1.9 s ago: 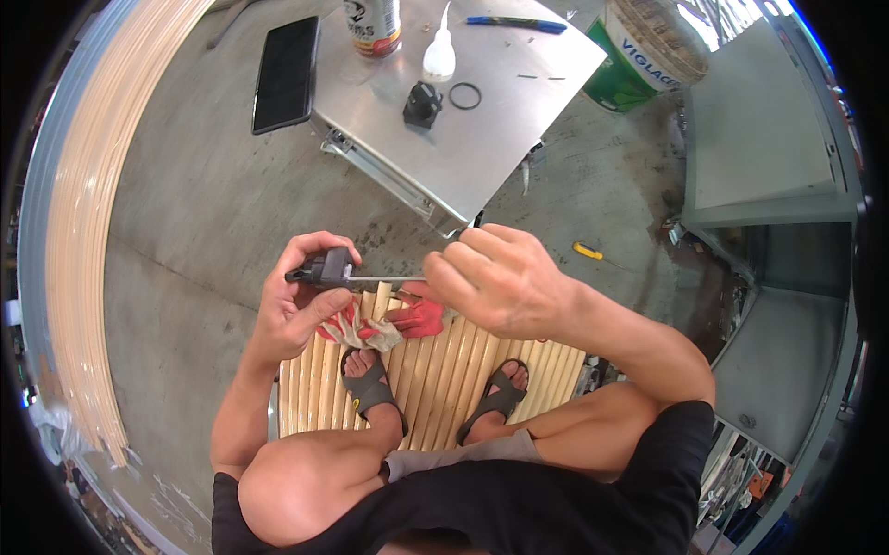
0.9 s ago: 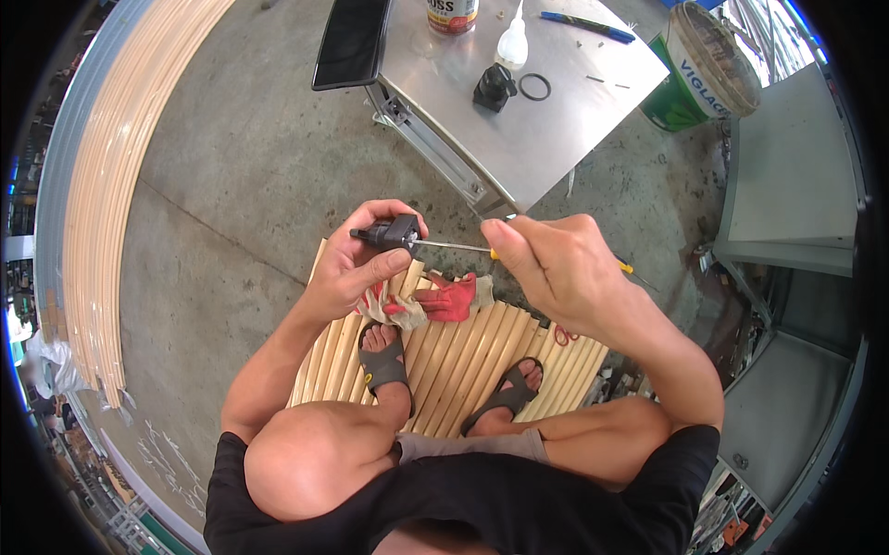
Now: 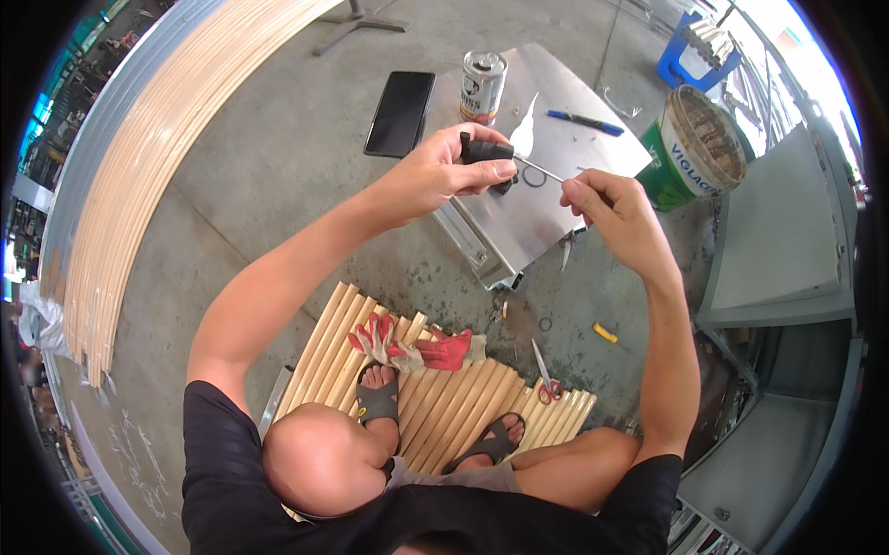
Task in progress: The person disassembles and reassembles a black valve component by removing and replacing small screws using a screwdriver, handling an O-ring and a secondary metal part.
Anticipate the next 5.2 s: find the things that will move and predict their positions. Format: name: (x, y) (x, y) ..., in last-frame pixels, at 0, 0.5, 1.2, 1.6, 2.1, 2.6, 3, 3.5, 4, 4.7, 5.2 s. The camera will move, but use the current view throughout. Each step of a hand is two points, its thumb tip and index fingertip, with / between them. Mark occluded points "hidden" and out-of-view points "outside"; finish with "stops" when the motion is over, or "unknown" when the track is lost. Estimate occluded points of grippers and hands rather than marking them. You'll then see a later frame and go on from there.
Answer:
black valve with square base: (486, 151) (459, 178) (459, 208) (436, 220) (406, 238) (413, 237) (414, 233) (409, 229) (405, 230) (418, 236) (434, 261)
yellow and red handled screwdriver: (567, 183) (547, 184) (561, 220) (564, 216) (567, 211) (570, 207) (559, 150) (546, 101) (545, 100) (558, 211) (553, 265)
black valve with elbow spout: (501, 183) (501, 183) (501, 183) (501, 183) (501, 183) (518, 160) (486, 173) stops
small brass screw: hidden hidden hidden (512, 114) (512, 114) (512, 114) (512, 114) (510, 116) (518, 115) (522, 206) (511, 202)
left hand: (510, 173)/(508, 156) (476, 184)/(477, 171) (482, 212)/(487, 207) (444, 222)/(457, 212) (413, 239)/(425, 231) (422, 237)/(434, 231) (423, 236)/(434, 226) (416, 234)/(429, 219) (413, 233)/(425, 220) (422, 242)/(437, 226) (431, 272)/(453, 251)
right hand: (563, 195)/(569, 202) (516, 180)/(512, 177) (507, 222)/(499, 206) (588, 159)/(587, 150) (571, 154)/(585, 151) (541, 142)/(534, 175) (500, 172)/(507, 157) (523, 113)/(528, 109) (522, 113)/(529, 113) (532, 208)/(539, 202) (520, 245)/(520, 244)

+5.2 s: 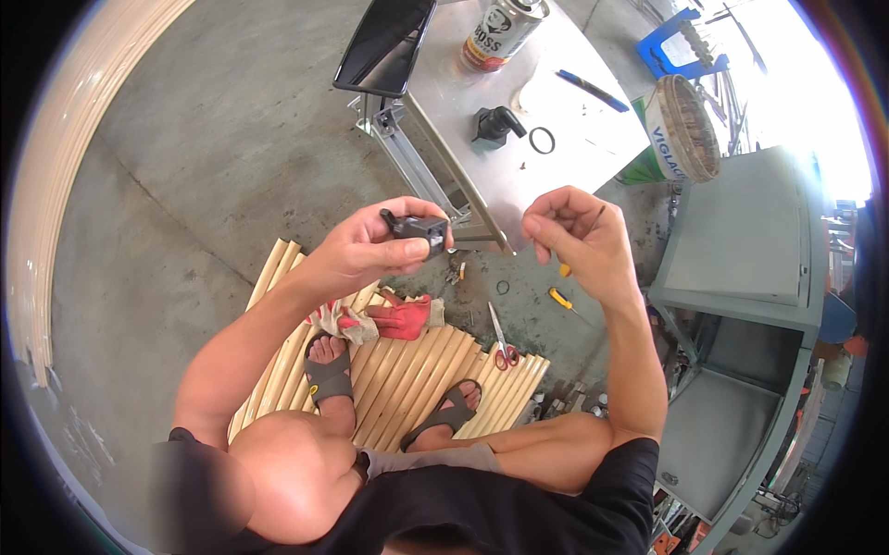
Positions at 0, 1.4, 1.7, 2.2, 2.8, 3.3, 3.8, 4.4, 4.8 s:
black valve with square base: (420, 230) (446, 262) (443, 258) (404, 250) (415, 269) (414, 266) (404, 249) (401, 247) (396, 246)
yellow and red handled screwdriver: (567, 250) (544, 250) (548, 240) (508, 330) (479, 282) (483, 281) (499, 274) (499, 288) (495, 282)
left hand: (420, 248)/(441, 218) (454, 277)/(476, 244) (438, 266)/(463, 242) (397, 256)/(425, 234) (411, 284)/(436, 255) (419, 280)/(436, 251) (411, 272)/(427, 240) (414, 278)/(426, 236) (409, 276)/(420, 233)
right hand: (531, 221)/(529, 219) (471, 267)/(469, 255) (479, 260)/(488, 258) (511, 337)/(502, 327) (505, 305)/(464, 269) (503, 301)/(478, 265) (507, 290)/(518, 279) (485, 293)/(511, 284) (480, 292)/(510, 289)

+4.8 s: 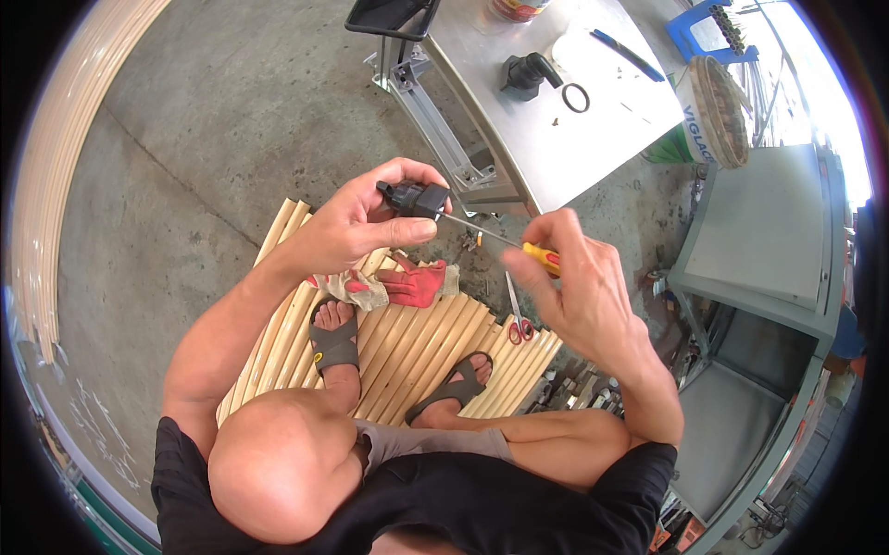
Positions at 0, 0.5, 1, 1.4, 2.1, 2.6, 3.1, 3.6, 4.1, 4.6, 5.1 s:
black valve with square base: (415, 200) (406, 199) (414, 210) (416, 223) (419, 210) (425, 199) (428, 220) (429, 234) (430, 247) (397, 193) (419, 208)
yellow and red handled screwdriver: (526, 248) (506, 261) (491, 260) (487, 277) (512, 279) (501, 251) (491, 255) (490, 281) (494, 293) (600, 147) (537, 233)
small brass screw: (556, 122) (556, 122) (556, 122) (556, 122) (556, 122) (556, 122) (556, 122) (556, 122) (556, 122) (557, 121) (467, 225)
left hand: (430, 234)/(444, 187) (420, 235)/(433, 188) (424, 249)/(438, 198) (422, 265)/(443, 206) (432, 255)/(446, 193) (437, 247)/(452, 183) (437, 260)/(452, 204) (434, 281)/(453, 219) (433, 288)/(458, 225) (370, 197)/(421, 165) (390, 223)/(439, 176)
right hand: (509, 258)/(543, 257) (491, 274)/(512, 275) (487, 260)/(488, 264) (488, 275)/(483, 281) (487, 270)/(476, 269) (493, 262)/(493, 251) (506, 282)/(497, 246) (479, 283)/(477, 277) (486, 298)/(480, 300) (567, 128)/(571, 126) (482, 225)/(481, 213)

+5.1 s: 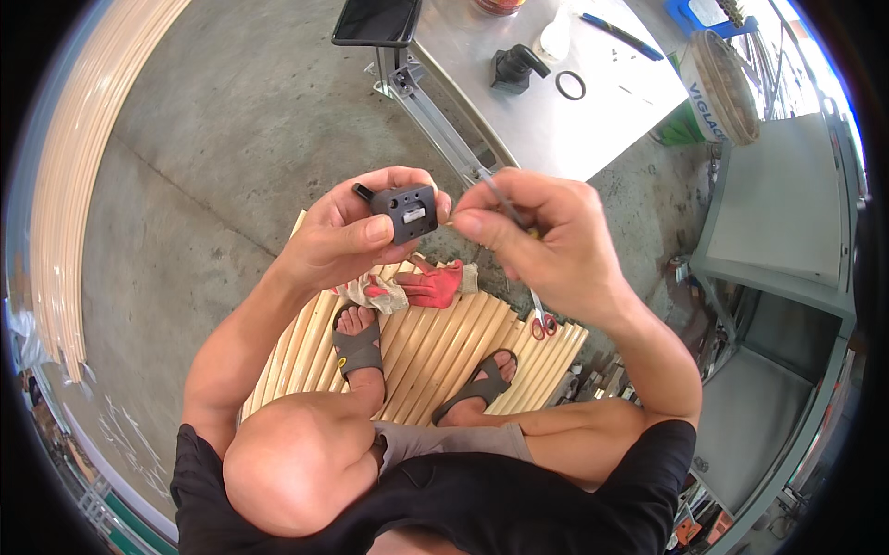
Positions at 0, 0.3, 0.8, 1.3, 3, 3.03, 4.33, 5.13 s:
black valve with square base: (404, 212) (405, 207) (416, 201) (415, 211) (390, 202) (390, 203) (389, 232) (384, 237)
yellow and red handled screwdriver: (522, 225) (502, 224) (511, 215) (505, 228) (499, 234) (498, 234) (484, 268) (462, 265)
left hand: (376, 229)/(424, 179) (388, 225)/(427, 177) (400, 208)/(436, 165) (395, 219)/(436, 179) (397, 227)/(413, 179) (396, 227)/(412, 179) (401, 266)/(410, 214) (394, 281)/(407, 214)
right hand: (466, 222)/(466, 211) (450, 218)/(455, 208) (455, 210)/(458, 206) (444, 215)/(463, 220) (511, 251)/(513, 231) (510, 249)/(514, 232) (463, 274)/(463, 258) (483, 287)/(469, 264)

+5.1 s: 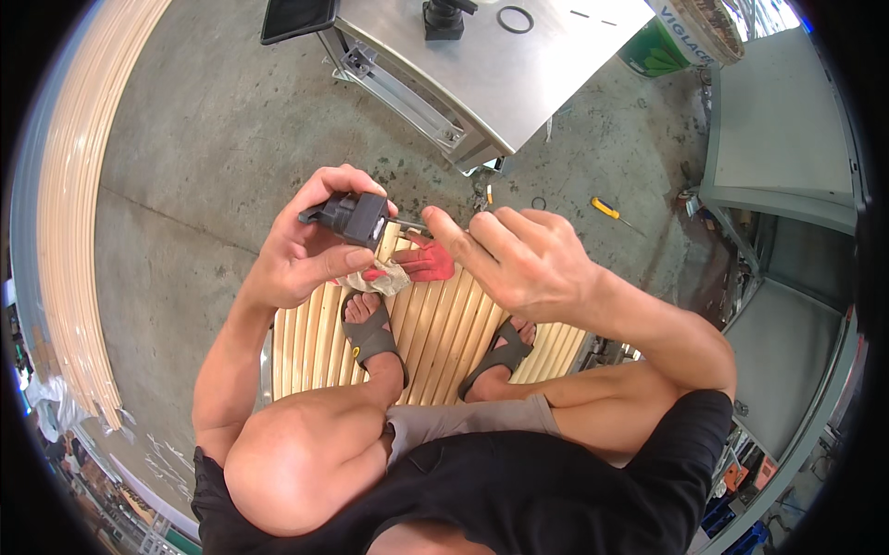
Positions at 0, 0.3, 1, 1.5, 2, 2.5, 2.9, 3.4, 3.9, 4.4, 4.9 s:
black valve with square base: (350, 218) (348, 209) (337, 206) (351, 209) (348, 219) (348, 220) (349, 227) (367, 213) (366, 208) (369, 210) (361, 211)
yellow and red handled screwdriver: (444, 232) (460, 229) (455, 223) (443, 206) (436, 223) (438, 227) (432, 235) (443, 216) (437, 208) (466, 230) (431, 214)
left hand: (369, 263)/(371, 189) (367, 261)/(371, 183) (361, 252)/(363, 174) (362, 203)/(371, 174) (375, 234)/(380, 212) (370, 241)/(377, 216) (375, 245)/(383, 215) (392, 234)/(388, 200) (382, 216)/(368, 190) (385, 217)/(375, 191) (383, 206)/(367, 193)
right hand: (472, 252)/(450, 229) (453, 236)/(445, 231) (440, 226)/(439, 220) (470, 244)/(446, 197) (463, 246)/(441, 215) (443, 246)/(429, 213) (447, 268)/(428, 225) (461, 249)/(447, 213) (463, 231)/(437, 189) (446, 224)/(438, 228) (444, 244)/(435, 213)

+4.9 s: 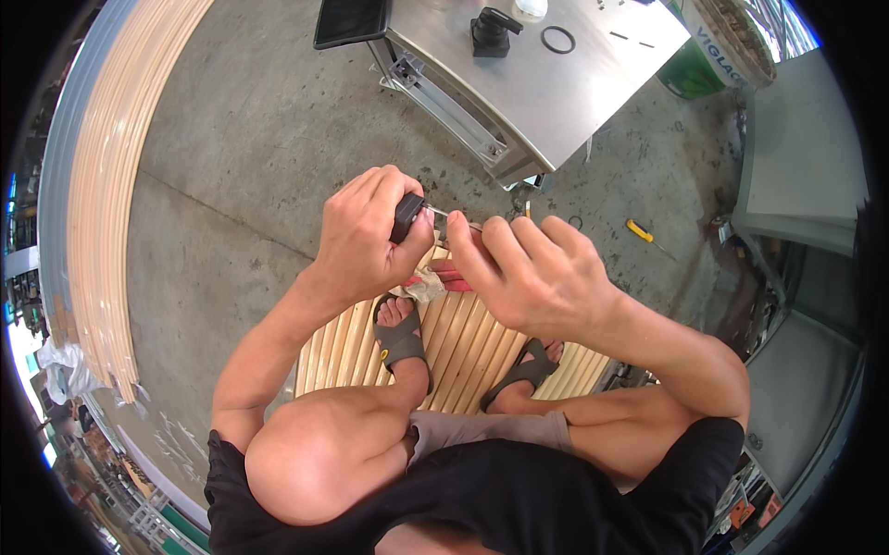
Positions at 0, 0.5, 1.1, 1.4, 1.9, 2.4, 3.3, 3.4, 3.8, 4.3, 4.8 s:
black valve with square base: (404, 216) (397, 214) (414, 215) (406, 213) (392, 197) (417, 191) (410, 196) (416, 202) (417, 207) (404, 213) (424, 227)
yellow and red handled screwdriver: (472, 225) (457, 224) (490, 233) (461, 221) (471, 218) (510, 212) (526, 229) (525, 242) (483, 216) (475, 223) (509, 250)
left hand: (426, 214)/(411, 200) (414, 213)/(405, 199) (426, 216)/(417, 201) (423, 211)/(413, 198) (414, 190)/(406, 181) (433, 189)/(426, 175) (431, 188)/(429, 175) (436, 194)/(435, 181) (437, 204)/(432, 191) (420, 200)/(420, 188) (434, 222)/(434, 207)
right hand: (482, 255)/(476, 224) (461, 268)/(462, 225) (478, 234)/(471, 224) (480, 253)/(470, 220) (465, 235)/(460, 195) (488, 211)/(482, 190) (490, 210)/(474, 218) (487, 211)/(470, 225) (499, 248)/(484, 201) (495, 261)/(479, 213) (482, 228)/(461, 256)

